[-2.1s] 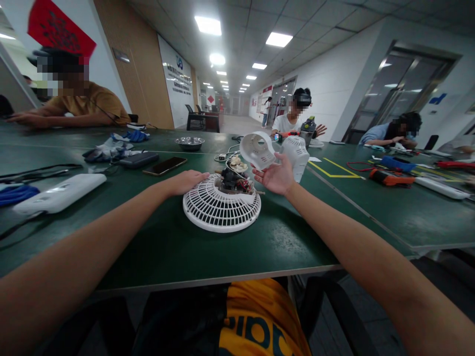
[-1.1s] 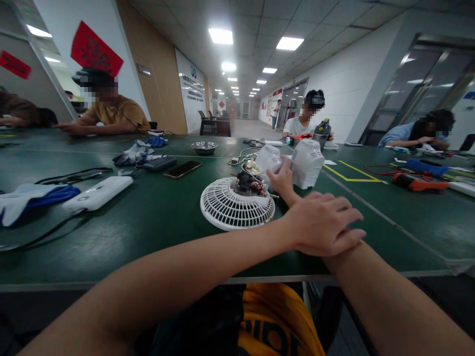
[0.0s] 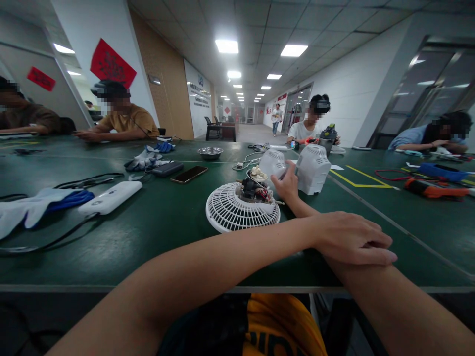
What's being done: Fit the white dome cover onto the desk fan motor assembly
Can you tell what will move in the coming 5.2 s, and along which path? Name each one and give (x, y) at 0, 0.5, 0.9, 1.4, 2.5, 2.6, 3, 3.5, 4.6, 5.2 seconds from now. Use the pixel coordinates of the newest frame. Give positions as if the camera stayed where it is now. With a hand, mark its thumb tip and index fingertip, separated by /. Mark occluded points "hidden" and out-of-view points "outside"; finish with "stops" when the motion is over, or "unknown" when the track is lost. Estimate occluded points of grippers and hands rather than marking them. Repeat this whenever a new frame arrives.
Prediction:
white dome motor cover: (272, 165) (273, 165) (273, 165) (273, 165) (273, 165) (272, 165) (271, 166) (272, 167) (278, 174) (278, 176)
left hand: (405, 267)/(370, 259) (419, 282)/(383, 267) (442, 298)/(405, 283) (435, 285)/(387, 270) (459, 304)/(397, 278) (472, 321)/(406, 285) (398, 257)/(365, 251) (289, 191)/(271, 198) (225, 194)/(230, 186) (224, 196)/(228, 189)
right hand: (273, 175)/(284, 162) (273, 175)/(284, 162) (274, 175)/(285, 163) (275, 175)/(286, 163) (274, 176)/(284, 163) (274, 176)/(284, 163) (272, 177)/(283, 164) (271, 180)/(282, 168) (278, 186)/(288, 171) (304, 178)/(327, 161)

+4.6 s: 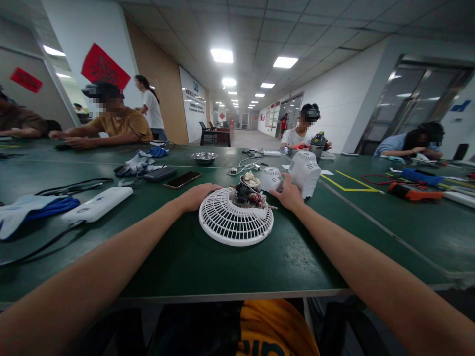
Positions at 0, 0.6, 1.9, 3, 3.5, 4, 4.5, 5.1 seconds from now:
white dome motor cover: (271, 179) (272, 180) (310, 160) (253, 165) (245, 183) stops
left hand: (219, 199)/(224, 190) (218, 201)/(222, 194) (217, 200)/(218, 197) (215, 170)/(220, 176) (222, 173)/(235, 176) (238, 201)/(238, 187) stops
right hand: (271, 190)/(281, 175) (296, 183)/(317, 166) (303, 174)/(323, 162) (264, 179)/(259, 179) (253, 199)/(254, 181) (255, 200)/(256, 182) stops

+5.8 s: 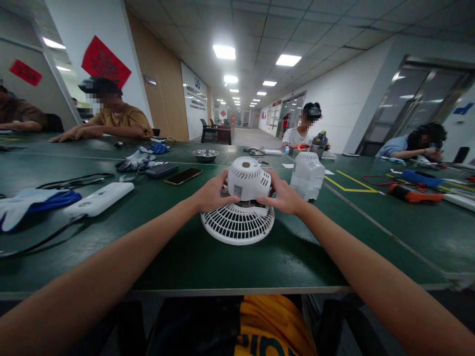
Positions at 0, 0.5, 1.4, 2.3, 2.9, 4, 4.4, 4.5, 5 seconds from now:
left hand: (239, 199)/(238, 174) (241, 201)/(241, 164) (243, 192)/(241, 181) stops

